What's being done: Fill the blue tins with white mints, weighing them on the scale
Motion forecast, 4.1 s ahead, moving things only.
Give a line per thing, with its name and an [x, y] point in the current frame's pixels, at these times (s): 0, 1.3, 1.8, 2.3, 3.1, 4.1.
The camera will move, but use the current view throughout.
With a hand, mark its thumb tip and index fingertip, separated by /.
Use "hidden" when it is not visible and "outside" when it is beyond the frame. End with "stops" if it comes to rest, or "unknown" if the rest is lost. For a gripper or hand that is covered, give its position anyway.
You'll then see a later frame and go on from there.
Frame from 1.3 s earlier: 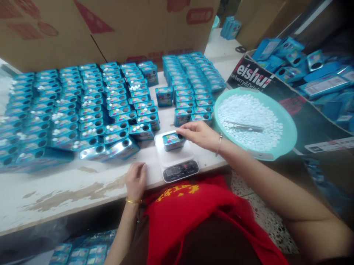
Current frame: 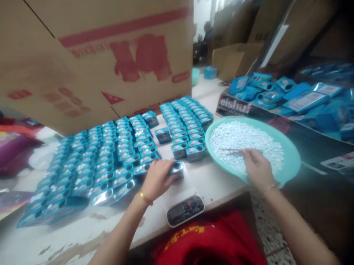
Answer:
blue tin: [175, 171] [161, 127] stops
blue tin: [151, 120] [150, 113] [179, 173] [174, 178] stops
left hand: [178, 174]/[175, 162] [151, 113]/[148, 114] [181, 178]/[181, 167] [160, 190]/[158, 180] [155, 210]/[154, 205] [154, 211]/[154, 207]
right hand: [243, 153]/[240, 155] [235, 154]/[231, 153] [227, 163]/[231, 157] [232, 163]/[231, 160] [207, 160]/[207, 158] [206, 155]/[205, 155]

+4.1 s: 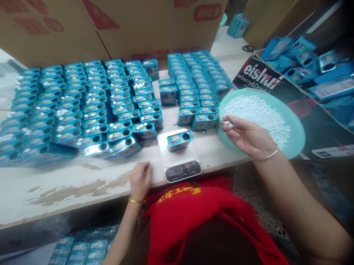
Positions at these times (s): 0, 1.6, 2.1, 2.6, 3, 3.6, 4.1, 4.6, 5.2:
blue tin: [179, 140] [168, 54] [163, 75] [167, 78] stops
blue tin: [151, 68] hidden hidden [153, 50] [182, 122] [179, 140] stops
small handful of white mints: [227, 124] hidden hidden hidden [215, 154] [217, 169] [206, 135] hidden hidden
left hand: [151, 168]/[151, 165] [163, 70]/[163, 53] [161, 70]/[158, 66] [153, 53]/[151, 46] [187, 129]/[180, 123] [159, 151]/[157, 144] [150, 165]/[150, 161] [176, 156]/[176, 142] [188, 151]/[187, 135]
right hand: [227, 119]/[224, 120] [211, 146]/[209, 149] unknown

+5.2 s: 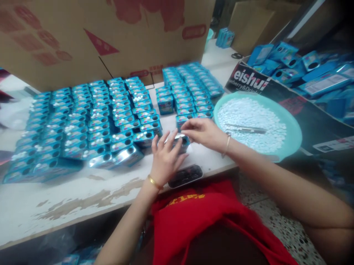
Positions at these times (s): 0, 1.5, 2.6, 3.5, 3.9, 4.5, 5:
blue tin: [179, 143] [179, 143] [158, 83] [162, 85] stops
blue tin: [144, 138] [144, 138] [144, 138] [142, 135] [142, 131] [189, 144] [189, 142]
left hand: [186, 155]/[184, 140] [173, 166]/[172, 153] [167, 81]/[163, 80] [154, 138]/[151, 141] [154, 135]/[149, 139] [195, 153]/[191, 149] [186, 183]/[185, 188]
right hand: [183, 132]/[182, 133] [191, 129]/[184, 126] unknown

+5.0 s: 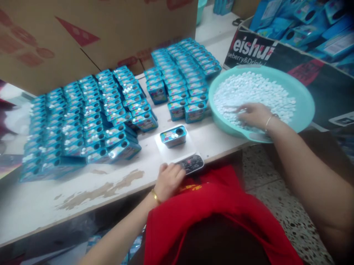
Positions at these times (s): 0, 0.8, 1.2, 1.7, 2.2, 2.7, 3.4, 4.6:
blue tin: [173, 136] [173, 136] [173, 136] [179, 119] [178, 121] [174, 128] [168, 126] [168, 129]
metal tweezers: [238, 109] [240, 106] [240, 106] [246, 106] stops
small handful of white mints: hidden hidden hidden hidden [192, 126] [191, 130] [204, 140] hidden
left hand: [182, 172]/[180, 176] [181, 174]/[174, 178] [169, 151]/[161, 144] [175, 129]/[182, 119] [172, 133]/[183, 124] [169, 137]/[178, 129] [171, 136]/[160, 122] [203, 158]/[207, 154]
right hand: [239, 117]/[236, 113] [234, 110]/[237, 109] [235, 104]/[239, 104] [202, 118]/[197, 117] [194, 117]/[194, 116] [192, 121]/[191, 118] [205, 135]/[200, 132] [203, 151]/[201, 147]

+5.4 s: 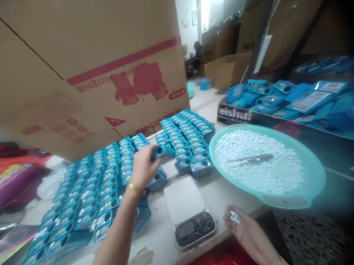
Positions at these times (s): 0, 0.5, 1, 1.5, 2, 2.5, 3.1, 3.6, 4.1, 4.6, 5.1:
blue tin: [162, 152] [155, 129] [161, 133] stops
blue tin: [158, 179] [158, 179] [158, 179] [156, 178] [183, 191] [182, 193] stops
small handful of white mints: [235, 217] [234, 217] [233, 218] [235, 220] [233, 234] hidden hidden [209, 217] [217, 212] [234, 223] [223, 225]
left hand: [164, 159]/[161, 150] [157, 129]/[156, 125] [157, 138]/[156, 137] [157, 184]/[154, 186] [190, 200]/[188, 186] [240, 255]/[239, 248] [224, 246]/[226, 238] [202, 217]/[205, 214] [179, 190]/[182, 185] [164, 203]/[165, 197] [182, 213]/[183, 198]

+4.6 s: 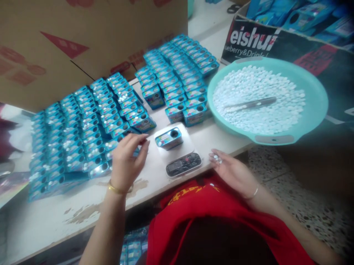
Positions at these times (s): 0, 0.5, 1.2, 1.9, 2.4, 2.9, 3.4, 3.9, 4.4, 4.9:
blue tin: [169, 138] [169, 138] [169, 138] [166, 132] [126, 56] [140, 68] stops
blue tin: [142, 122] [142, 122] [142, 122] [142, 122] [142, 122] [142, 122] [144, 121] [174, 134] [169, 138] [169, 138]
small handful of white mints: [216, 158] [207, 160] [199, 164] [212, 154] hidden hidden [215, 156] [212, 160] [210, 163] [207, 166]
left hand: [148, 145]/[150, 140] [169, 153]/[171, 140] [195, 166]/[195, 165] [167, 133]/[165, 122] [128, 55]/[125, 49] [135, 66]/[135, 66] [147, 124]/[144, 127] [183, 143]/[182, 131] [222, 188]/[218, 184] [172, 163]/[171, 153]
right hand: [217, 154]/[215, 150] [208, 157]/[203, 154] [196, 158]/[190, 154] [211, 149]/[205, 147] unknown

